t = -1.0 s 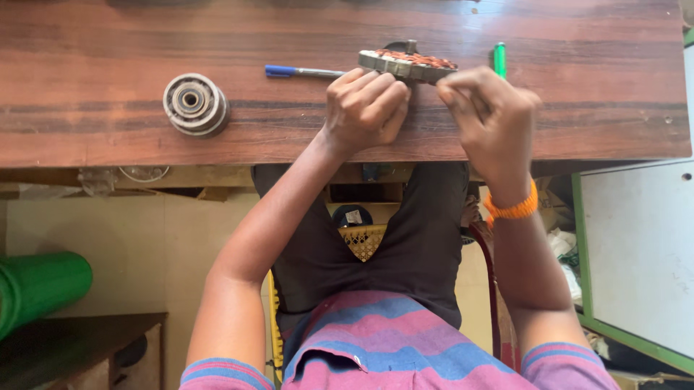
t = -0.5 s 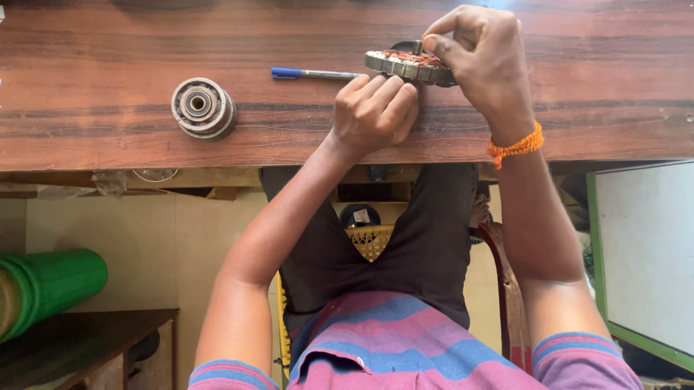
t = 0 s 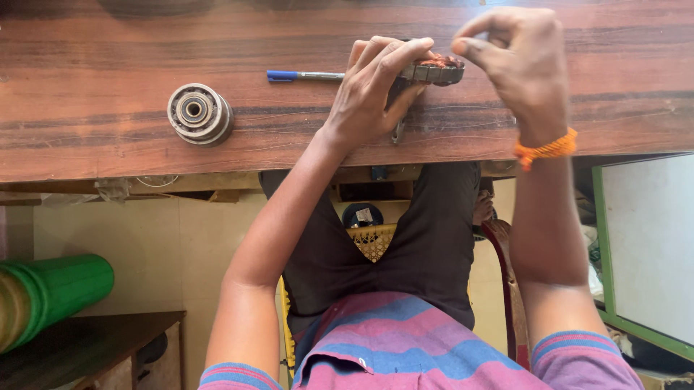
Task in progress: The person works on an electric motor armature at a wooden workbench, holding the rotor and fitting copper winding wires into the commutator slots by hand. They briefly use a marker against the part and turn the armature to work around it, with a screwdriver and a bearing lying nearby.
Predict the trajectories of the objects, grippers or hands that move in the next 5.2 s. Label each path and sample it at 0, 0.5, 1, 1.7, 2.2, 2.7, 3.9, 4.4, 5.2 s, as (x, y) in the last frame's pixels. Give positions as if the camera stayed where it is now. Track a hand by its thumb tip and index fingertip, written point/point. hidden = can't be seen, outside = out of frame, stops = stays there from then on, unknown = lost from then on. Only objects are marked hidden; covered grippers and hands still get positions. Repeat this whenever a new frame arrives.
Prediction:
motor armature with copper windings: (419, 68) (424, 74) (427, 70) (406, 68) (427, 73) (431, 80) (405, 70) (408, 69) (416, 78)
left hand: (428, 88)/(428, 43) (424, 90)/(439, 61) (427, 104)/(438, 94) (406, 87)/(393, 100) (442, 101)/(445, 59) (440, 101)/(447, 68) (401, 91)/(389, 101) (397, 92)/(387, 107) (419, 99)/(417, 46)
right hand: (458, 39)/(459, 34) (445, 92)/(444, 92) (432, 126)/(430, 122) (430, 46)/(431, 47) (456, 47)/(453, 44) (452, 101)/(451, 99) (418, 49)/(421, 45) (411, 49)/(410, 47) (456, 80)/(456, 73)

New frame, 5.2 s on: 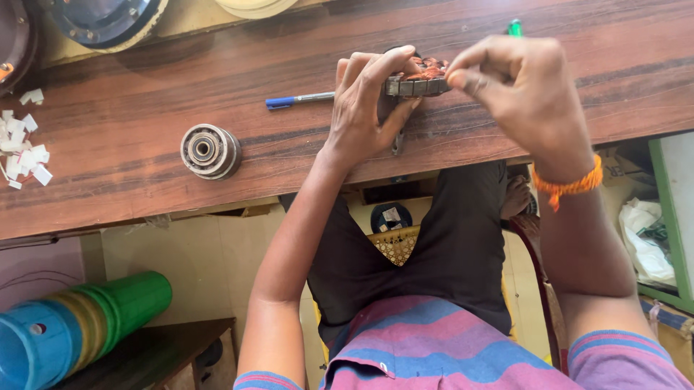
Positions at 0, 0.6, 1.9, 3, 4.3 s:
left hand: (421, 98)/(406, 49) (419, 100)/(412, 60) (404, 94)/(401, 96) (418, 103)/(412, 112) (424, 108)/(392, 63)
right hand: (453, 76)/(453, 68) (432, 118)/(429, 116) (437, 32)/(436, 31) (461, 122)/(461, 122) (465, 68)/(461, 61)

